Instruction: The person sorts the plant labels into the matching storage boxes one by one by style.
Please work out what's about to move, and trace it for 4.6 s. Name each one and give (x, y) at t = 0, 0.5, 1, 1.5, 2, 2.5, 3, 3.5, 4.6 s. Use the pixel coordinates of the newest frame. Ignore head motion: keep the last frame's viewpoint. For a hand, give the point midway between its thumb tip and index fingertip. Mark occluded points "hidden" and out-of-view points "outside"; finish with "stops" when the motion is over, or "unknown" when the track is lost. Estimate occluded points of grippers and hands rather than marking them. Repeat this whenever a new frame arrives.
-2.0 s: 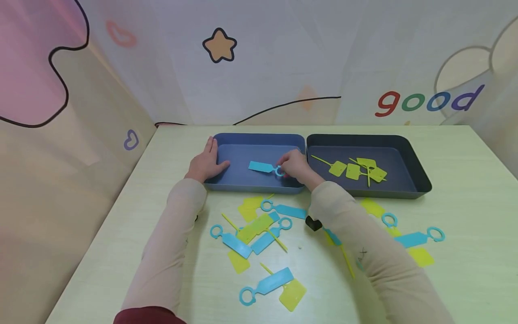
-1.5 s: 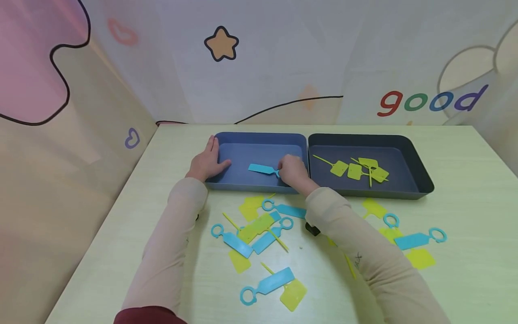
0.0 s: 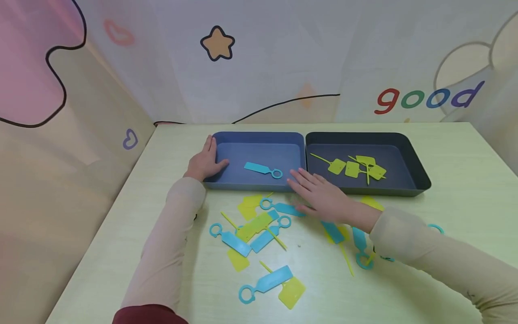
blue ring-top plant label: (331, 230) (331, 230) (329, 230) (330, 235) (331, 237) (331, 240) (298, 196) (259, 152) (256, 168)
right hand: (293, 192) (309, 206) (311, 206) (315, 202) (320, 208) (327, 211) (309, 178) (282, 152) (278, 162)

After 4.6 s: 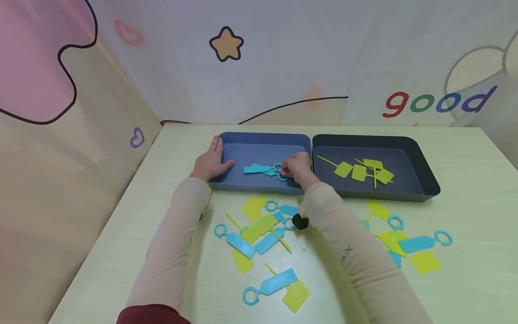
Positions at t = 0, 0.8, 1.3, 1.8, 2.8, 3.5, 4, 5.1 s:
blue ring-top plant label: (272, 239) (272, 239) (272, 239) (272, 239) (275, 242) (285, 241) (297, 241) (267, 153)
right hand: (284, 163) (281, 154) (271, 181) (279, 215) (289, 228) (301, 227) (314, 223) (283, 160)

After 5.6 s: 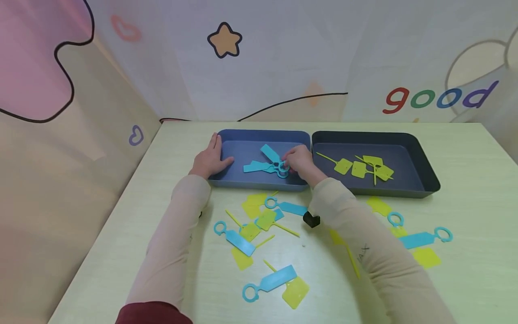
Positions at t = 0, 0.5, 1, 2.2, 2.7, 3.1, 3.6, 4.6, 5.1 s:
yellow T-shaped plant label: (269, 221) (269, 221) (269, 221) (269, 221) (269, 221) (266, 222) (269, 221) (303, 158) (342, 148)
right hand: (286, 162) (288, 166) (289, 165) (265, 214) (267, 217) (268, 217) (273, 211) (310, 153) (347, 147)

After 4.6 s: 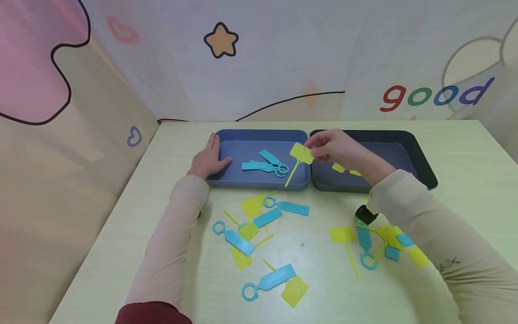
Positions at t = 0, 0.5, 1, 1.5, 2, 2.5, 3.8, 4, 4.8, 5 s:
yellow T-shaped plant label: (300, 157) (339, 147) (345, 157) stops
right hand: (307, 152) (344, 146) (351, 156) (350, 157) (348, 147) (321, 165) (341, 240) stops

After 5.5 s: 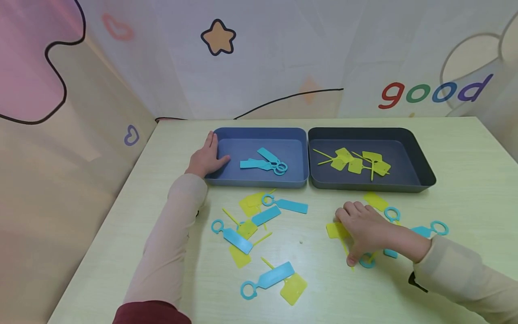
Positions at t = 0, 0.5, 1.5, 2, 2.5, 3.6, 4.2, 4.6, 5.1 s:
yellow T-shaped plant label: (338, 232) (337, 232) (341, 220) (347, 160) (357, 153) (354, 157) stops
right hand: (339, 238) (339, 238) (339, 217) (348, 169) (358, 161) (346, 142) (305, 195) (298, 205) (295, 208)

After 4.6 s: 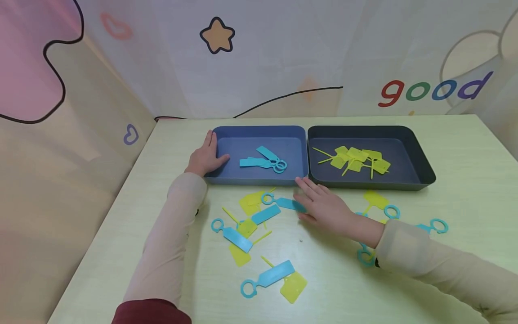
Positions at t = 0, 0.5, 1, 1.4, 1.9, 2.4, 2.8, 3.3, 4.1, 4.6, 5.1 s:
blue ring-top plant label: (287, 203) (287, 203) (288, 203) (287, 203) (288, 202) (287, 205) (285, 204) (277, 184) (266, 159) (264, 165) (265, 165)
right hand: (297, 203) (295, 206) (303, 203) (304, 204) (305, 204) (306, 203) (305, 200) (295, 180) (280, 158) (280, 165) (280, 162)

